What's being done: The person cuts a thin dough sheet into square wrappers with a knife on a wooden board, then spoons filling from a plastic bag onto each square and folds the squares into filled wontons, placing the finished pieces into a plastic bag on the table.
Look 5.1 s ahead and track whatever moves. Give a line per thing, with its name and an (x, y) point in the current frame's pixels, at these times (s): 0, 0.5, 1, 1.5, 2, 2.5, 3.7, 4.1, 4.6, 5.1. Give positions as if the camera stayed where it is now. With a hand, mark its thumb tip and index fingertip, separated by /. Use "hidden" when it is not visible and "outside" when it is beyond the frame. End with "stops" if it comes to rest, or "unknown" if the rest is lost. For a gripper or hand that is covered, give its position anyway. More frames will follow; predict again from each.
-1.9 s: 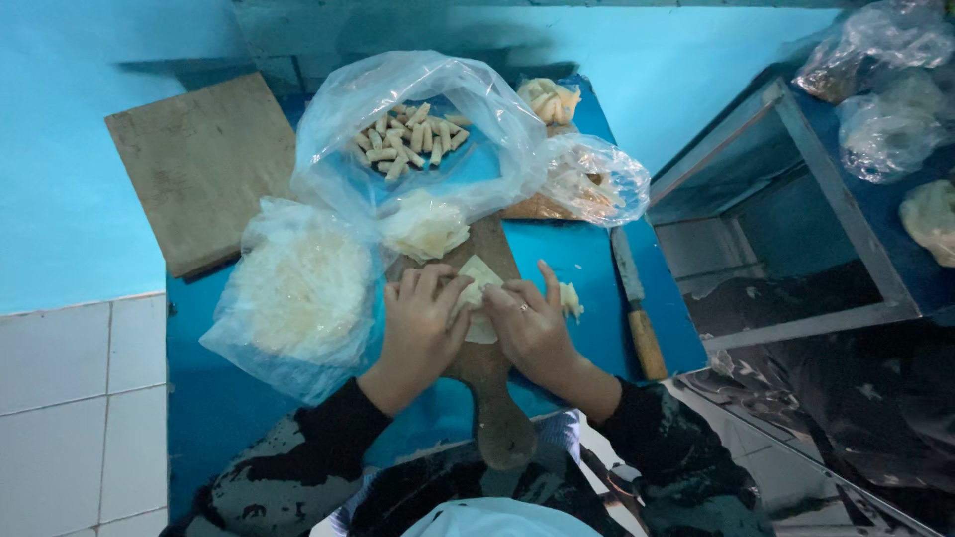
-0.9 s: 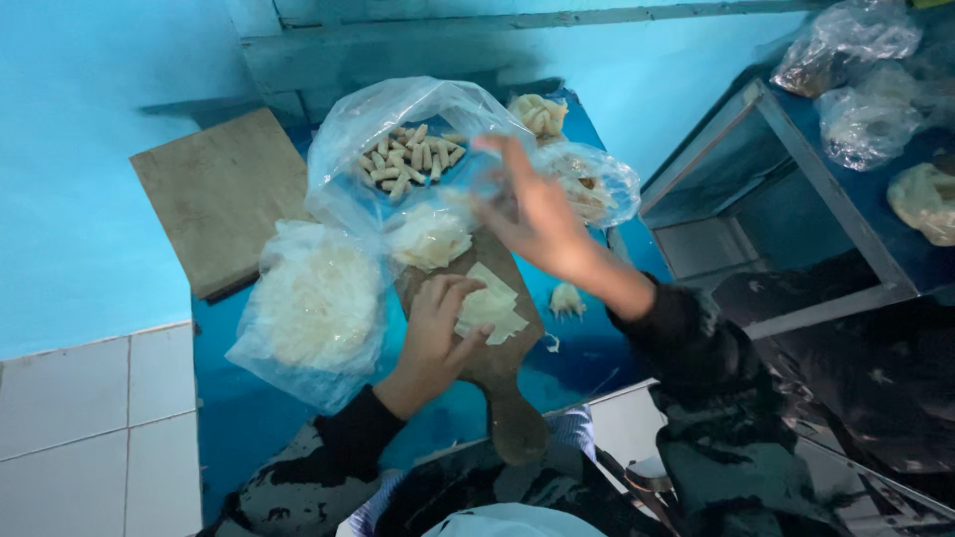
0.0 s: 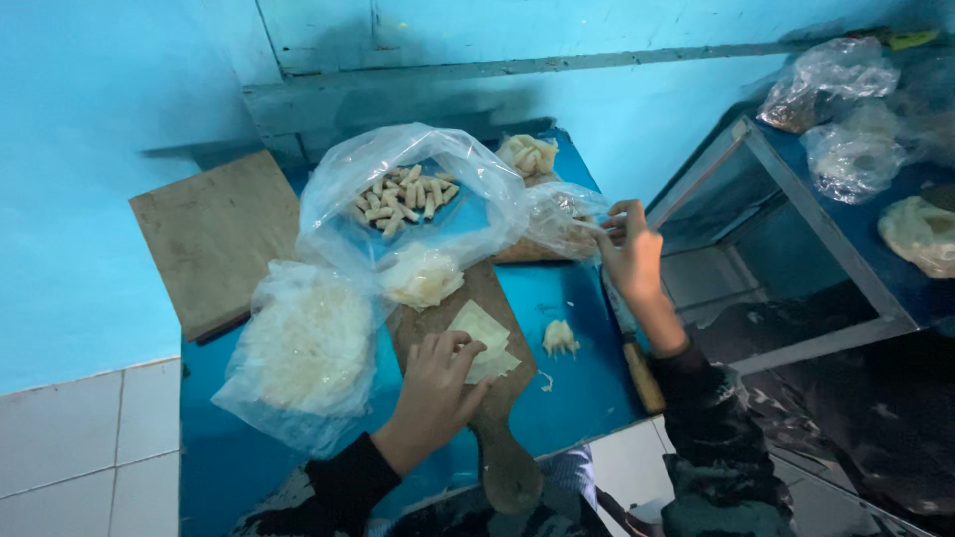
small white plastic spoon: (586, 225) (565, 219) (607, 221) (613, 252) (510, 348) (497, 356) (576, 225) stops
left hand: (490, 380)/(482, 349) (466, 350)/(460, 334) (470, 355)/(458, 340) (469, 378)/(444, 357) (464, 358)/(453, 350) (467, 358)/(455, 345) (482, 381)/(484, 356) (482, 374)/(485, 353) (489, 377)/(489, 350) (486, 382)/(489, 351)
right hand: (591, 227)/(613, 209) (578, 234)/(580, 202) (638, 207)/(683, 177) (655, 244)/(690, 211) (549, 341)/(559, 308) (544, 362)/(532, 357) (603, 244)/(609, 201) (523, 370)/(533, 324) (515, 364)/(534, 314) (502, 368)/(528, 324)

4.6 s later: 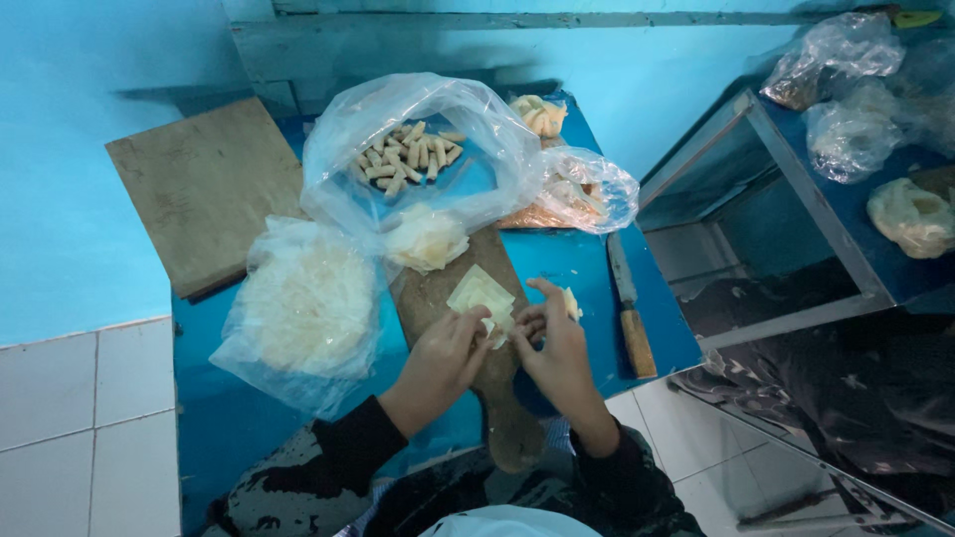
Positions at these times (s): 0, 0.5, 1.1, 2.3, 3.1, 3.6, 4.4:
left hand: (486, 343)/(488, 317) (482, 348)/(487, 317) (480, 347)/(485, 315) (475, 355)/(491, 324) (471, 327)/(467, 318) (475, 343)/(475, 336) (469, 322)/(465, 316)
right hand: (510, 331)/(531, 283) (497, 335)/(526, 292) (493, 343)/(514, 307) (499, 343)/(505, 298) (494, 341)/(488, 309) (489, 335)/(489, 314) (486, 331)/(479, 304)

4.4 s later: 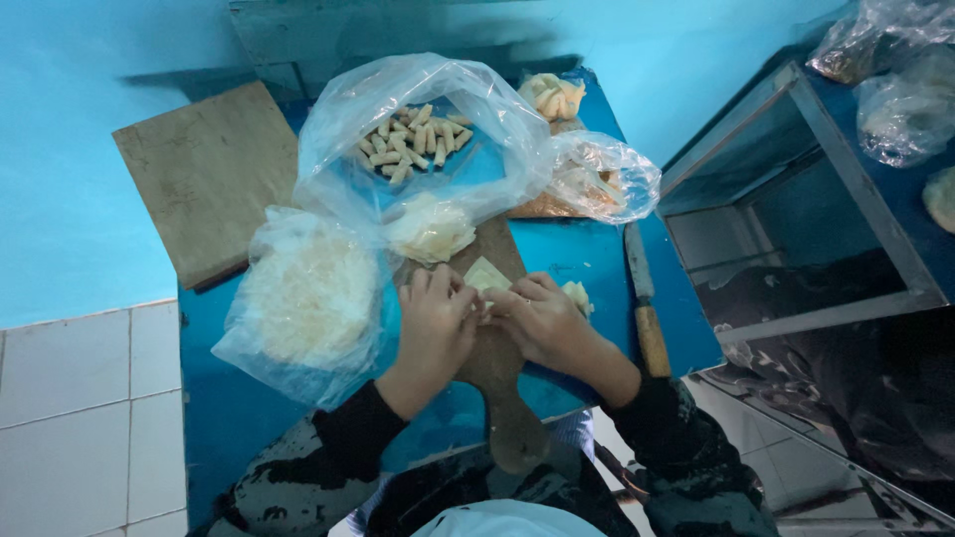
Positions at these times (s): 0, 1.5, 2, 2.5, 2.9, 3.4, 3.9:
pale dough wonton wrapper: (485, 292) (488, 295) (486, 287) (482, 285) (483, 286) (507, 290) hidden
left hand: (478, 313)/(475, 307) (479, 313)/(477, 305) (477, 311)/(476, 303) (474, 308)/(472, 295) (474, 303)/(474, 289) (482, 301)/(466, 253) (462, 287)/(449, 251)
right hand: (495, 322)/(488, 296) (503, 324)/(486, 310) (499, 308)/(495, 287) (497, 305)/(490, 281) (498, 302)/(490, 278) (504, 293)/(517, 244) (474, 221)/(475, 160)

